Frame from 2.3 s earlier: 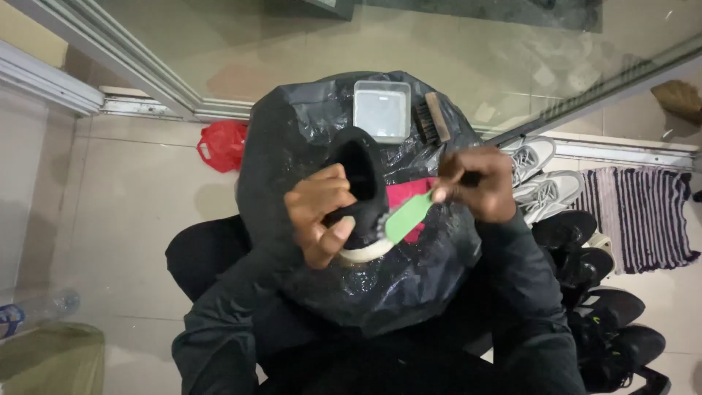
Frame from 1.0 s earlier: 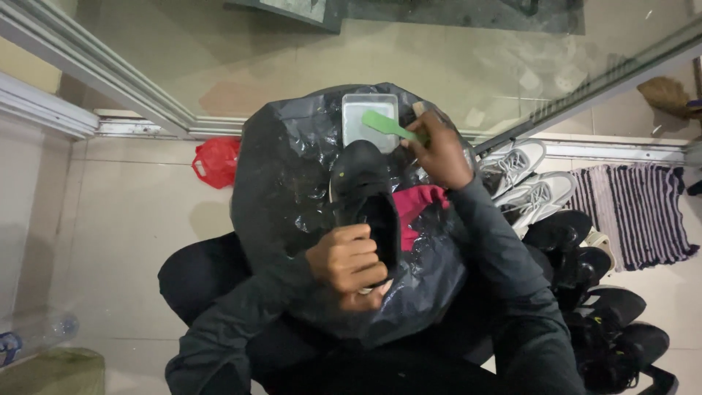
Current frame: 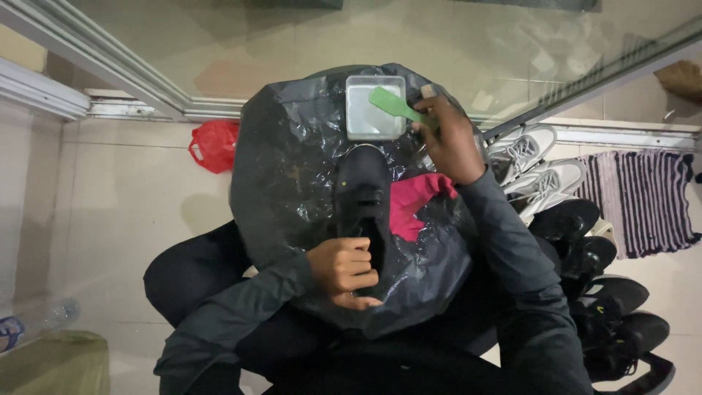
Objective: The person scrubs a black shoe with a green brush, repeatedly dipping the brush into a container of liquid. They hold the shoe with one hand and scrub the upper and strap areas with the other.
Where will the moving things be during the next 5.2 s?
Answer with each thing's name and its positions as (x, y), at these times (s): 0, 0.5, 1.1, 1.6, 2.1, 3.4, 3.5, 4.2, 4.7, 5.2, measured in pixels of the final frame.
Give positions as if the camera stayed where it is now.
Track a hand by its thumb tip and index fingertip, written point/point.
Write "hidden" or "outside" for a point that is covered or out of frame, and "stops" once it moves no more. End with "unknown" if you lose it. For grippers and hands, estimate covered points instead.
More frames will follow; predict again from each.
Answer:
green plastic brush: (400, 109) (412, 111) (411, 189) (399, 192) (418, 132) (421, 192) (419, 199) (417, 205) (417, 200) (420, 191)
left hand: (377, 303)/(369, 281) (362, 226)/(392, 224) (353, 223)/(362, 224) (343, 220)/(346, 218) (364, 218)/(363, 224) (365, 212)/(370, 209) (364, 211)/(371, 206) (366, 211)/(376, 202) stops
right hand: (412, 125)/(417, 108) (434, 122)/(432, 113) (424, 179)/(420, 173) (409, 185)/(411, 180) (442, 147)/(433, 133) (435, 190)/(430, 186) (432, 196)/(430, 190) (429, 197)/(429, 194) (429, 193)/(429, 190) (431, 186)/(433, 185)

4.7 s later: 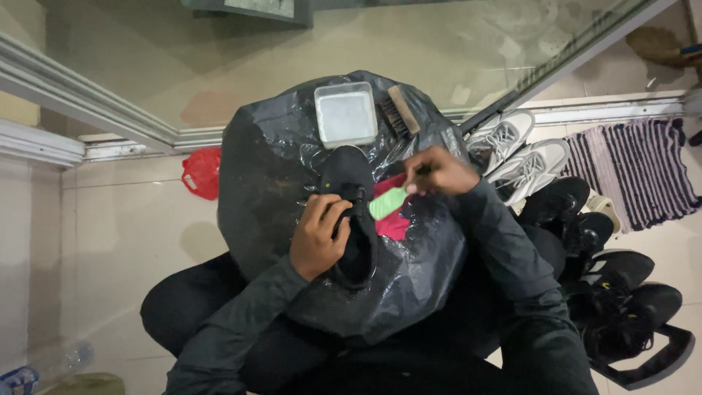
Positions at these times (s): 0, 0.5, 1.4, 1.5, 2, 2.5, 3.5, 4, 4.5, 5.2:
green plastic brush: (397, 199) (398, 189) (397, 185) (395, 184) (399, 189) (398, 182) (397, 168) (397, 182) (396, 174) (397, 163)
right hand: (407, 190)/(407, 188) (408, 184)/(411, 183) (411, 175)/(406, 176) (413, 178)/(404, 176) (410, 181)/(411, 181) (414, 174)/(410, 176) (410, 163)/(409, 163) (410, 173)/(408, 173) (412, 168)/(409, 170) (412, 159)/(411, 159)

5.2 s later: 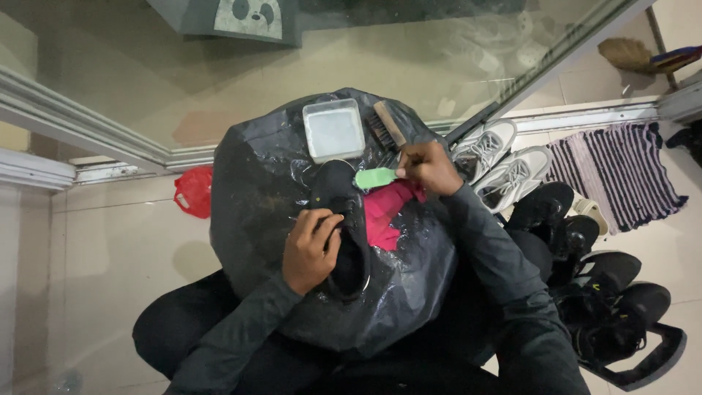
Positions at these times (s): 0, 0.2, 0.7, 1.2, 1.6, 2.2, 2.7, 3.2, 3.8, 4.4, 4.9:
black strap shoe with white sole: (342, 228) (342, 228) (342, 229) (341, 228) (340, 229) (340, 230) (320, 224) (320, 224) (335, 228) stops
green plastic brush: (386, 176) (386, 177) (386, 192) (386, 189) (386, 184) (386, 177) (385, 179) (385, 175) (380, 175) (383, 189) (381, 183)
left hand: (335, 226)/(343, 217) (335, 226)/(343, 219) (335, 228)/(343, 220) (335, 227)/(342, 218) (335, 227)/(343, 218) (341, 234)/(346, 220) (423, 375)/(460, 367) (344, 247)/(363, 218) (338, 243)/(321, 180) (333, 231)/(318, 186) (320, 227)/(317, 189)
right hand: (400, 171)/(399, 171) (398, 171)/(398, 173) (403, 182)/(397, 186) (402, 181)/(399, 184) (403, 177)/(398, 180) (397, 174)/(399, 175) (396, 175)/(404, 177) (397, 172)/(401, 173) (390, 176)/(392, 175) (397, 181)/(393, 185) (392, 179)/(390, 180)

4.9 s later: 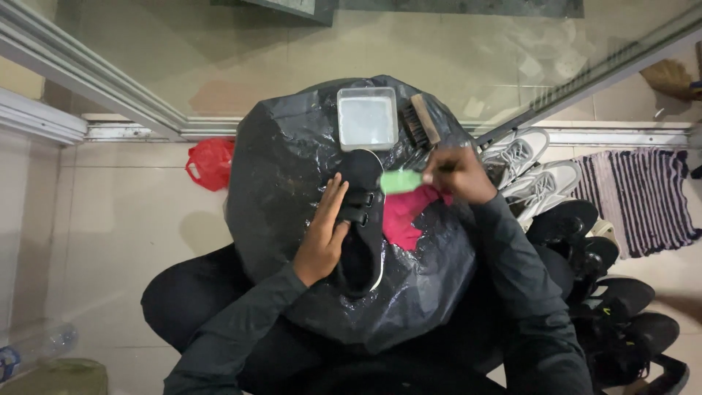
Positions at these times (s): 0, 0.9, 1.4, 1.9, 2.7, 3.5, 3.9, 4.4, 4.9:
black strap shoe with white sole: (359, 222) (356, 221) (358, 226) (360, 234) stops
green plastic brush: (411, 180) (402, 186) (404, 202) (403, 219) (409, 198) (402, 204) (394, 214) (392, 198) (399, 165)
left hand: (345, 218)/(347, 179) (337, 221)/(344, 184) (339, 224)/(346, 187) (342, 231)/(349, 194) stops
right hand: (423, 178)/(422, 178) (417, 183)/(414, 183) (414, 194)/(414, 193) (411, 210)/(413, 209) (421, 188)/(420, 187) (409, 193)/(412, 195) (403, 206)/(404, 205) (400, 194)/(403, 193) (419, 179)/(411, 165)

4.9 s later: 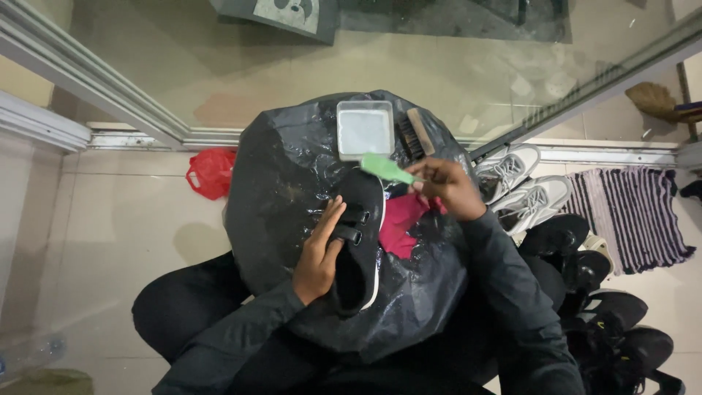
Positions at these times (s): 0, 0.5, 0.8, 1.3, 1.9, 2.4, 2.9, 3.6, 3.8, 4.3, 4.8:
black strap shoe with white sole: (356, 240) (357, 238) (357, 237) (359, 236) (360, 236) (360, 236) (359, 237) (358, 238) (360, 237) (356, 222) (344, 194)
green plastic brush: (395, 173) (392, 123) (384, 128) (386, 133) (391, 114) (378, 129) (379, 132) (390, 124) (405, 126) (418, 194) (401, 238)
left hand: (338, 237)/(346, 203) (340, 237)/(347, 203) (341, 236)/(348, 203) (342, 236)/(348, 202) (345, 236)/(351, 201) (345, 236)/(351, 202) (346, 237)/(352, 203) (346, 236)/(351, 201) (346, 236)/(352, 202) (325, 220)/(333, 192) (304, 198)/(312, 172)
right hand: (414, 187)/(406, 174) (403, 151)/(397, 128) (396, 160)/(388, 139) (405, 135)/(401, 129) (395, 116)/(400, 111) (383, 120)/(387, 121) (382, 116)/(384, 121) (415, 121)/(413, 118) (434, 133)/(431, 128) (428, 196)/(426, 190) (406, 229)/(406, 227)

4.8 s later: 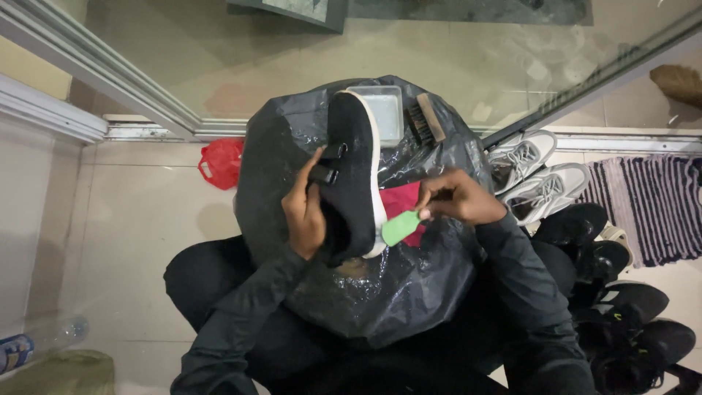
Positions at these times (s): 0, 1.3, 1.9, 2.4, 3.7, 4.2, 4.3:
black strap shoe with white sole: (351, 178) (351, 177) (363, 206) (363, 206) (364, 229) stops
green plastic brush: (409, 223) (403, 218) (421, 184) (418, 186) (404, 191) (405, 189) (406, 196)
left hand: (311, 182)/(319, 155) (311, 187)/(320, 153) (331, 208)/(344, 178) (334, 207)/(345, 177) (356, 226)/(361, 196) (350, 230)/(356, 193) (350, 230)/(356, 193)
right hand: (415, 214)/(414, 212) (410, 208)/(412, 208) (431, 180)/(429, 176) (429, 181)/(429, 180) (413, 194)/(412, 191) stops

